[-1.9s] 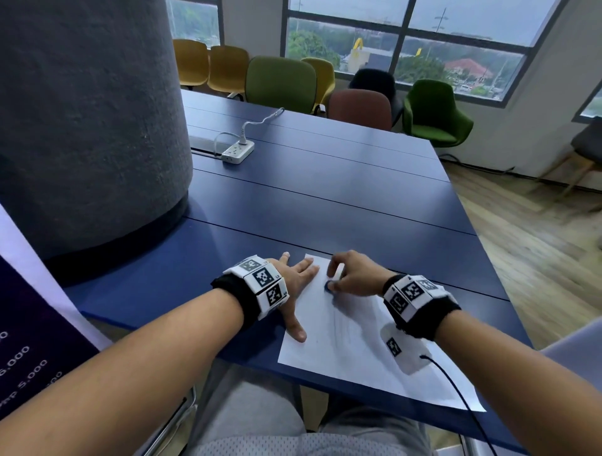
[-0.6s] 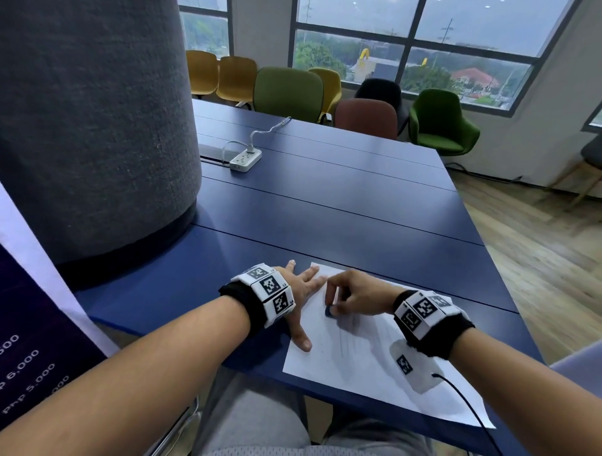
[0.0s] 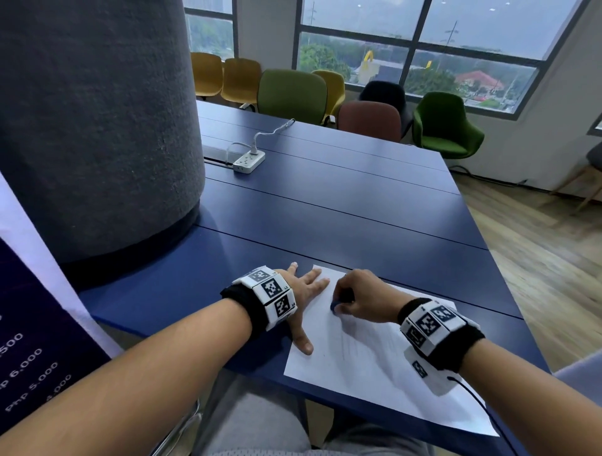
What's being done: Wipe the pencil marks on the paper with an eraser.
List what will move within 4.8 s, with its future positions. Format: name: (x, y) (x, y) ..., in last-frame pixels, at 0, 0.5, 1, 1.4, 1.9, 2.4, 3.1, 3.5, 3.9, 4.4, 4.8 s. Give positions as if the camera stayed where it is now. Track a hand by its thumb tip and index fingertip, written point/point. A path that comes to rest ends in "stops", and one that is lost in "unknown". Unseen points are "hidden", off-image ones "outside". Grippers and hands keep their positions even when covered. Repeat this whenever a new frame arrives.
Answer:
small blue eraser: (335, 306) (334, 315) (332, 333) (338, 293) (337, 306) (341, 288) (345, 299) (343, 308) (342, 305) (343, 329) (342, 340)
right hand: (335, 310)/(336, 308) (336, 321)/(336, 317) (333, 337)/(332, 332) (338, 298)/(341, 295) (339, 308)/(340, 304) (342, 291)/(344, 288) (345, 302)/(349, 299) (344, 309)/(346, 306) (344, 310)/(346, 305) (345, 334)/(344, 329) (345, 342)/(343, 336)

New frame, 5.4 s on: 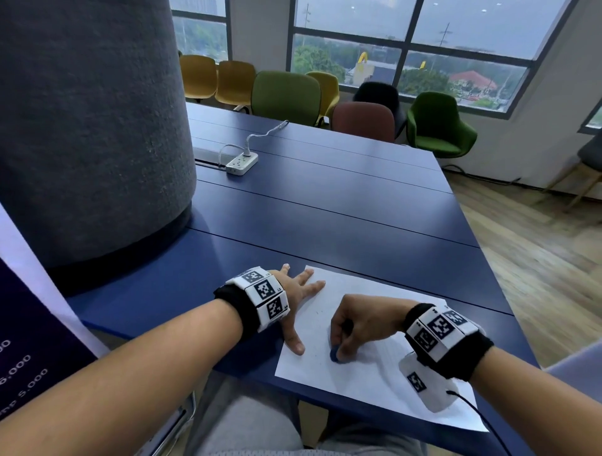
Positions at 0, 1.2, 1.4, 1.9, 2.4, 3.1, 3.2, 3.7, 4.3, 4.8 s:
small blue eraser: (335, 354) (341, 352) (340, 340) (337, 317) (330, 323) (330, 334) (348, 339) (379, 371) stops
left hand: (297, 354)/(322, 280) (296, 355)/(322, 280) (296, 355)/(321, 280) (296, 354)/(322, 280) (296, 354)/(322, 279) (296, 354)/(323, 279) (297, 354)/(323, 280) (311, 359)/(316, 278) (335, 361)/(305, 303) (348, 355)/(322, 299)
right hand: (339, 357)/(336, 350) (344, 355)/(341, 348) (344, 344)/(341, 339) (339, 321)/(341, 319) (333, 326)/(336, 322) (332, 336)/(335, 331) (347, 342)/(349, 339) (371, 375)/(371, 373) stops

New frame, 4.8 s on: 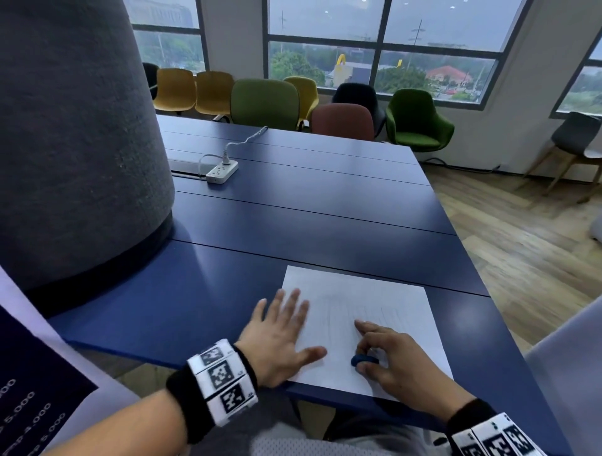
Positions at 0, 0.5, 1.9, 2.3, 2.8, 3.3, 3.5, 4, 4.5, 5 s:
small blue eraser: (361, 360) (362, 360) (322, 306) (322, 313) (325, 298) (326, 293) (322, 324) (328, 291) (331, 306) (330, 313)
left hand: (328, 347)/(304, 297) (311, 316)/(277, 278) (291, 355)/(309, 280) (291, 355)/(310, 279) (290, 353)/(313, 279) stops
right hand: (355, 367)/(355, 363) (357, 366)/(357, 363) (326, 310)/(328, 307) (327, 317)/(327, 314) (329, 304)/(334, 299) (328, 300)/(333, 296) (325, 332)/(327, 325) (332, 298)/(335, 293) (336, 311)/(340, 305) (335, 318)/(334, 312)

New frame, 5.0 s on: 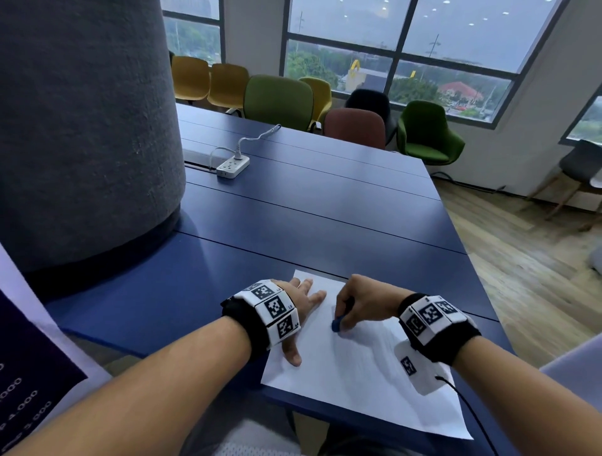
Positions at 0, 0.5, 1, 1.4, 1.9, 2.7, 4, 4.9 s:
small blue eraser: (337, 324) (337, 330) (334, 335) (324, 323) (330, 344) (341, 311) (347, 326) (343, 334)
right hand: (342, 330)/(342, 324) (342, 339)/(342, 333) (338, 343)/(336, 337) (327, 330)/(326, 325) (334, 349)/(334, 342) (345, 317)/(348, 313) (351, 329)/(350, 324) (347, 342)/(346, 336)

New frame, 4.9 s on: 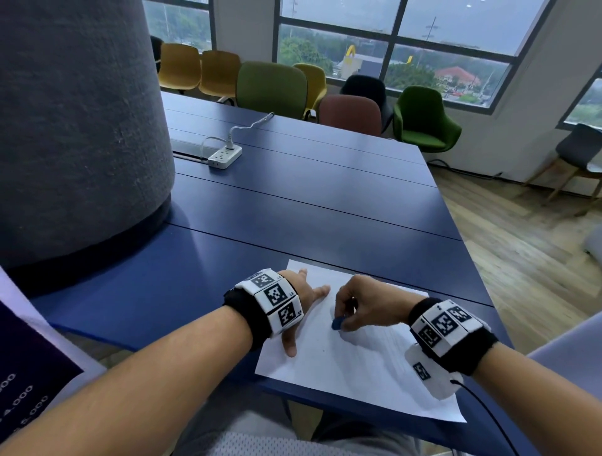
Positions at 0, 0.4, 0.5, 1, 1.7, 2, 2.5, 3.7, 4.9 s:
small blue eraser: (338, 322) (340, 346) (340, 348) (344, 348) (348, 334) (342, 300) (346, 305) (349, 315) (351, 328)
right hand: (342, 330)/(341, 324) (345, 351)/(342, 346) (344, 350)/(340, 346) (349, 354)/(344, 349) (353, 344)/(350, 337) (348, 306)/(349, 301) (350, 310)/(352, 304) (354, 320)/(352, 316) (356, 334)/(354, 330)

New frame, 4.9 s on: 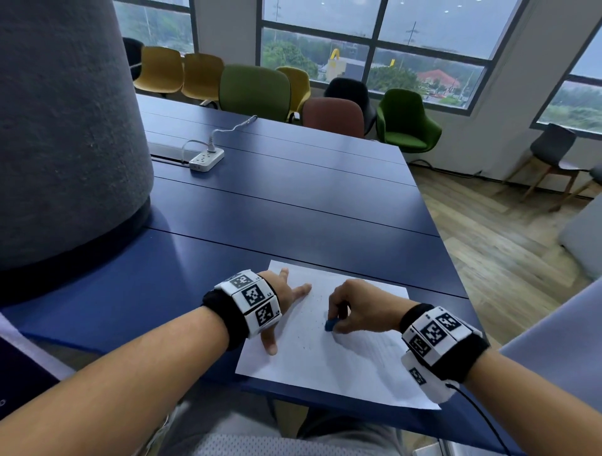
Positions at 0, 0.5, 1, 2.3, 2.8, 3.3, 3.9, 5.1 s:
small blue eraser: (331, 324) (342, 357) (374, 371) (374, 376) (374, 377) (373, 376) (358, 313) (337, 319)
left hand: (266, 354)/(309, 283) (268, 353)/(309, 282) (287, 356)/(300, 288) (313, 300)/(277, 260) (326, 337)/(307, 289) (318, 330)/(286, 286) (304, 360)/(319, 288) (301, 364)/(312, 284)
right hand: (336, 330)/(334, 326) (345, 361)/(340, 357) (366, 378)/(368, 372) (363, 388)/(372, 381) (362, 387)/(371, 381) (362, 388)/(369, 382) (362, 318)/(359, 317) (343, 321)/(344, 315)

